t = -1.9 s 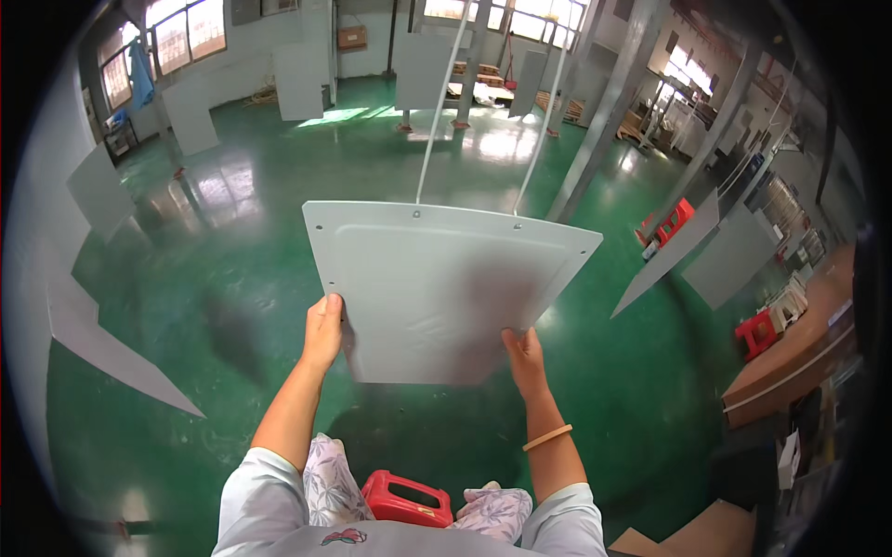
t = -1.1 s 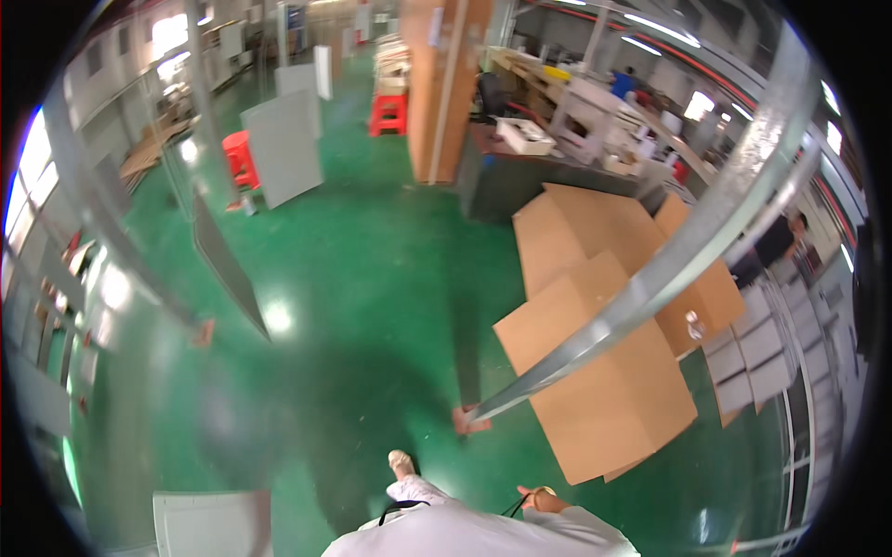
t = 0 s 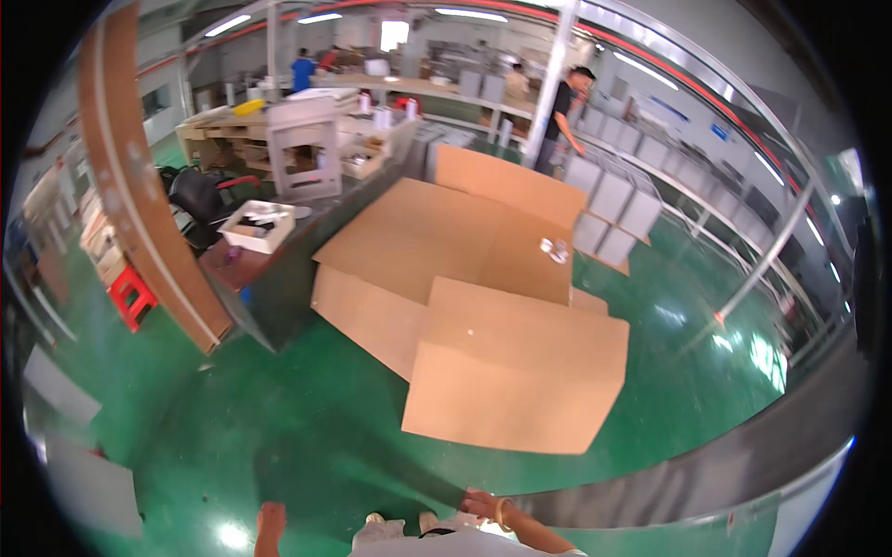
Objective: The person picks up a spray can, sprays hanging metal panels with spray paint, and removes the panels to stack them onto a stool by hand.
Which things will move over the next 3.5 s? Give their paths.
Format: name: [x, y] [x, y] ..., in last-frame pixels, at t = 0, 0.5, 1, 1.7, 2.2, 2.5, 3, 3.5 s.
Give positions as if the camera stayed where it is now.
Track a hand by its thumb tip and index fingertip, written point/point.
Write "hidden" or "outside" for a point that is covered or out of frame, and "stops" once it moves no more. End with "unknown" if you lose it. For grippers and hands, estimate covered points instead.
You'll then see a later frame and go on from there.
left hand: [284, 501]/[283, 504] [419, 462]/[418, 460] [483, 555]/[482, 551] outside/[510, 556] outside/[510, 550] outside/[515, 554] outside/[512, 550] outside/[525, 554]
right hand: [469, 508]/[471, 493] outside unknown

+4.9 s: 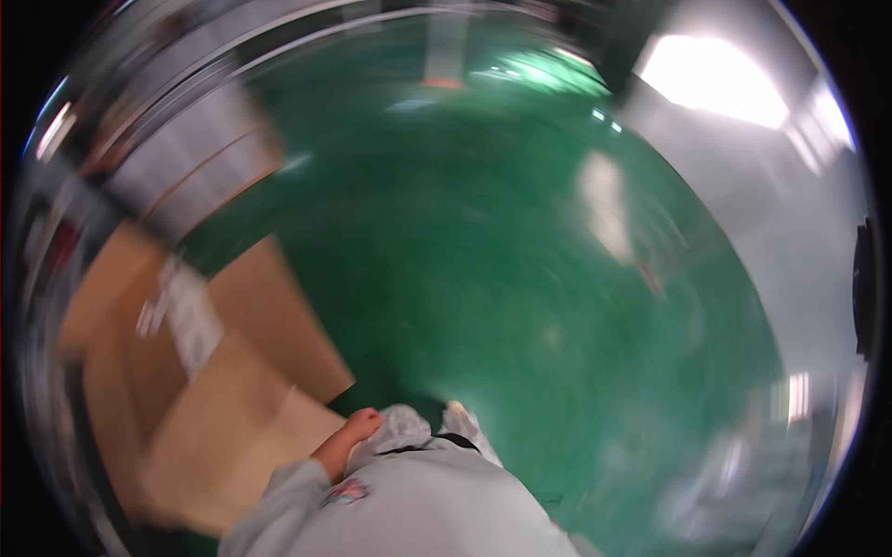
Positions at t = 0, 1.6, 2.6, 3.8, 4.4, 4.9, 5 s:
lavender spray paint can: hidden [38, 306] [38, 306] [124, 206] [193, 191] [252, 166] [290, 119]
left hand: [381, 418]/[377, 421] [154, 192]/[158, 197] [84, 287]/[88, 287] [79, 189]/[88, 187] [146, 131]/[163, 128] [207, 117]/[240, 103] [277, 87]/[311, 80]
right hand: outside [155, 158]/[153, 161] [52, 292]/[50, 286] [78, 243]/[75, 252] [140, 142]/[154, 147] [176, 133]/[198, 135] [117, 101]/[148, 71]

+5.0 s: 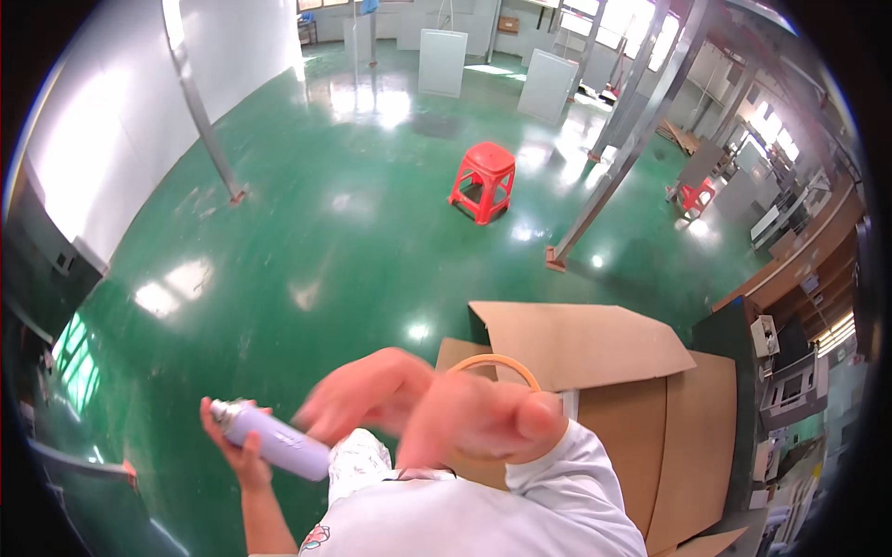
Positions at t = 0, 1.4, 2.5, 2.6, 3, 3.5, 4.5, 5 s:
lavender spray paint can: [273, 440] [468, 126] [609, 133] [613, 131] [631, 148] [636, 159] [631, 136] [644, 152]
gray embossed metal panel: [701, 160] [701, 160] [701, 160] [701, 160] [636, 144] [666, 145] [674, 146] [675, 153]
left hand: [242, 428]/[214, 401] [464, 145]/[460, 138] [636, 107]/[631, 99] [636, 112]/[631, 101] [650, 128]/[637, 117] [660, 131]/[651, 120] [658, 113]/[650, 101] [676, 123]/[674, 116]
right hand: [539, 424]/[376, 469] [560, 117]/[554, 120] [663, 145]/[667, 154] [663, 148]/[669, 155] [653, 154]/[654, 162] [686, 155]/[686, 160] [695, 159]/[695, 162] [693, 165]/[693, 170]

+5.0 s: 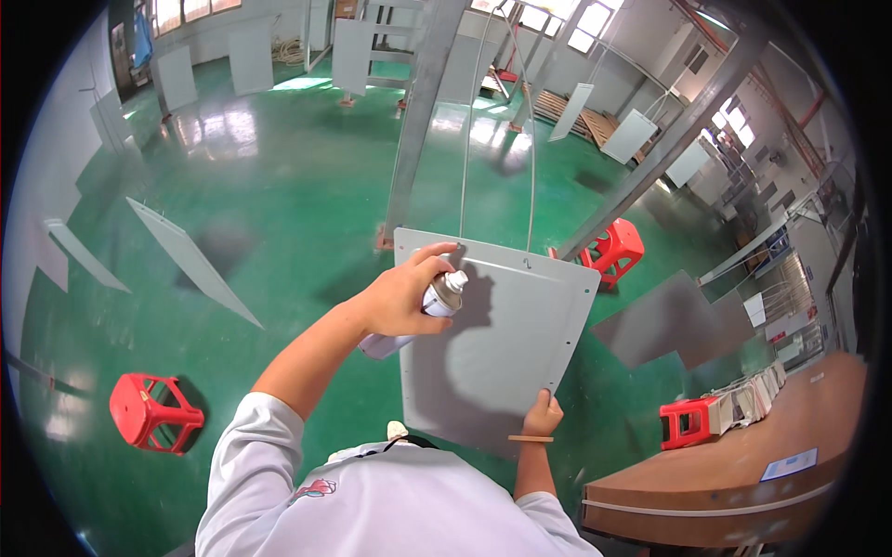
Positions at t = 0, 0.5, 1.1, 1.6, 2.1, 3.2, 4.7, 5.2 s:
lavender spray paint can: [411, 316] [366, 320] [346, 321] [347, 341] [359, 265] [430, 327] [541, 349] [513, 357]
gray embossed metal panel: [491, 341] [498, 334] [501, 338] [517, 339] [526, 343] [545, 343] [573, 347] [576, 350]
left hand: [444, 323]/[451, 275] [377, 312]/[364, 231] [365, 309]/[356, 261] [361, 329]/[340, 273] [379, 237]/[360, 186] [449, 324]/[457, 268] [542, 368]/[573, 326] [515, 378]/[536, 328]
right hand: [544, 388]/[540, 405] [547, 388]/[539, 406] [548, 391]/[541, 408] [554, 393]/[546, 407] [560, 396]/[553, 411] [570, 399]/[562, 414] [587, 406]/[578, 420] [586, 405]/[573, 419]

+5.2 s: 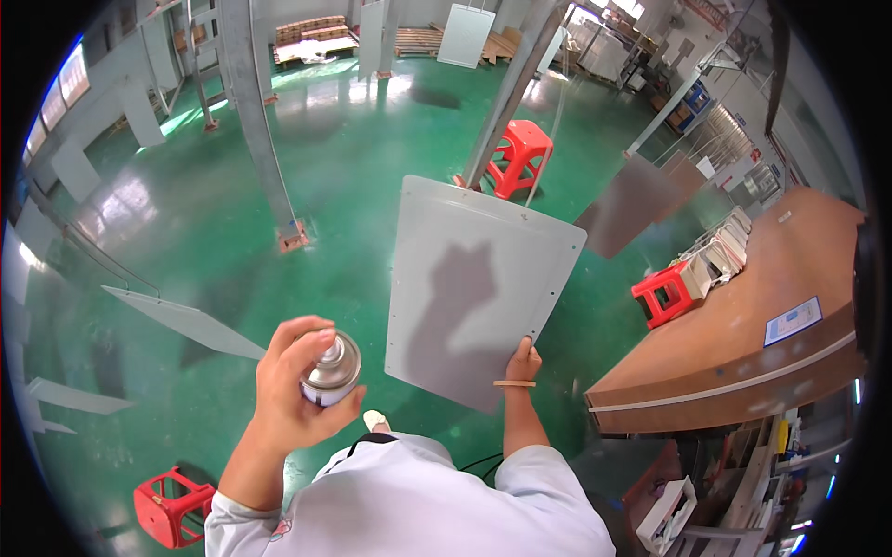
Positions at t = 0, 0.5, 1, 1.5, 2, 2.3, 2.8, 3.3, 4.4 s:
lavender spray paint can: [329, 372] [367, 365] [377, 353] [460, 303] [489, 254] [488, 230] [500, 239] [569, 141] [603, 133]
gray embossed metal panel: [477, 290] [496, 269] [510, 264] [504, 250] [515, 242] [528, 243] [538, 259] [557, 275] [563, 281]
left hand: [357, 387]/[332, 332] [383, 384]/[376, 328] [389, 370]/[386, 322] [467, 313]/[466, 267] [496, 248]/[475, 220] [499, 226]/[491, 205] [512, 235]/[505, 212] [599, 123]/[597, 120] [633, 127]/[627, 121]
right hand: [526, 337]/[520, 355] [534, 320]/[526, 336] [544, 311]/[536, 329] [546, 282]/[539, 296] [566, 266]/[560, 280] [583, 260]/[575, 277] [594, 284]/[588, 300] [609, 305]/[597, 321] [615, 306]/[610, 325]

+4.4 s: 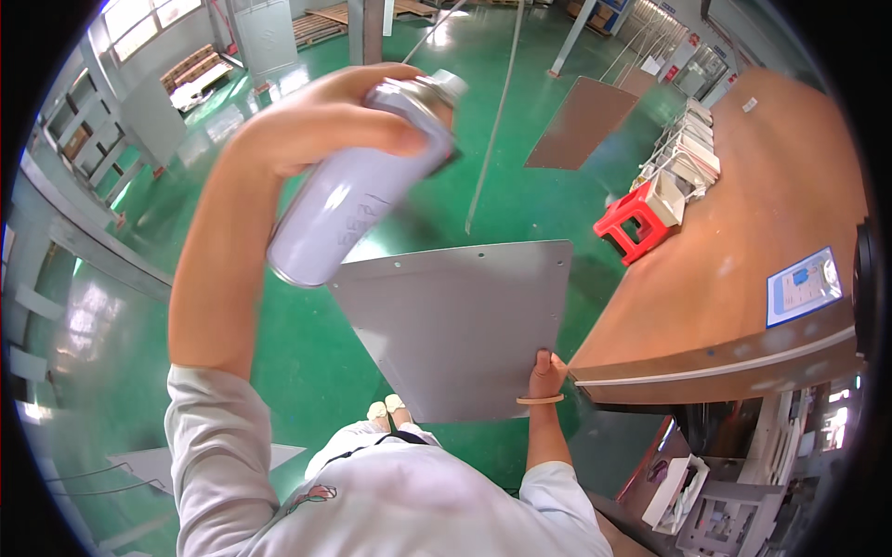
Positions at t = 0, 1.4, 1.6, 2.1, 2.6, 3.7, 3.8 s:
lavender spray paint can: [362, 181] [413, 542] [404, 541] [462, 525] [458, 530] outside outside
gray embossed metal panel: [463, 330] [589, 401] [601, 409] [602, 423] [583, 416] [316, 544] [313, 542]
left hand: [420, 137]/[436, 100] [431, 530]/[409, 535] [421, 529]/[395, 532] [477, 521]/[474, 518] [476, 524]/[468, 521] outside outside
right hand: [541, 348]/[541, 368] [656, 406]/[661, 410] [667, 420]/[672, 431] [666, 433]/[672, 442] [654, 420]/[660, 426] [322, 536]/[362, 522] [321, 535]/[361, 521]

